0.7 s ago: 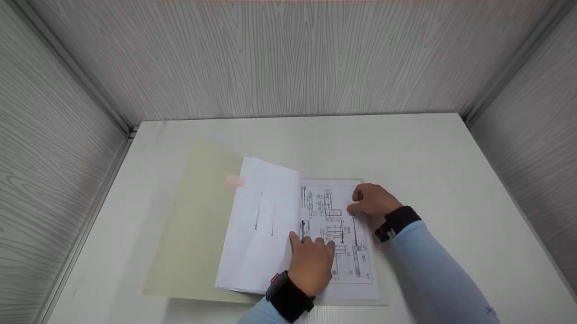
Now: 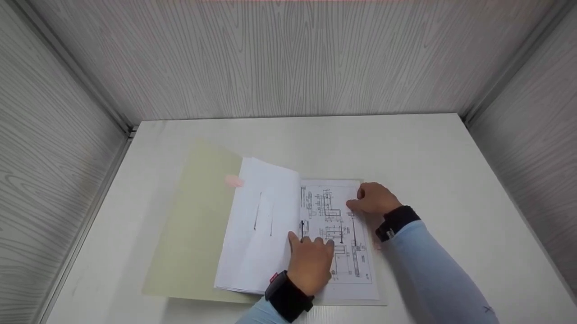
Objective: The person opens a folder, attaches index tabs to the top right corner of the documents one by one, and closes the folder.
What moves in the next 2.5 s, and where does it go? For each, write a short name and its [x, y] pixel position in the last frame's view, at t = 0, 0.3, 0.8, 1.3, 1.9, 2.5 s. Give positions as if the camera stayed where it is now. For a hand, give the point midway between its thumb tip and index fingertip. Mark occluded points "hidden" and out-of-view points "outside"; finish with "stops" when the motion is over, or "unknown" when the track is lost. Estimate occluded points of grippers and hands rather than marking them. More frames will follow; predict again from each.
pink index tab: hidden [352, 205] [354, 204] [363, 207] stops
left hand: [327, 252] [326, 251] [327, 251] [328, 252] [282, 256] [136, 249]
right hand: [351, 199] [353, 197] [351, 199] [370, 192] [352, 244] [344, 250]

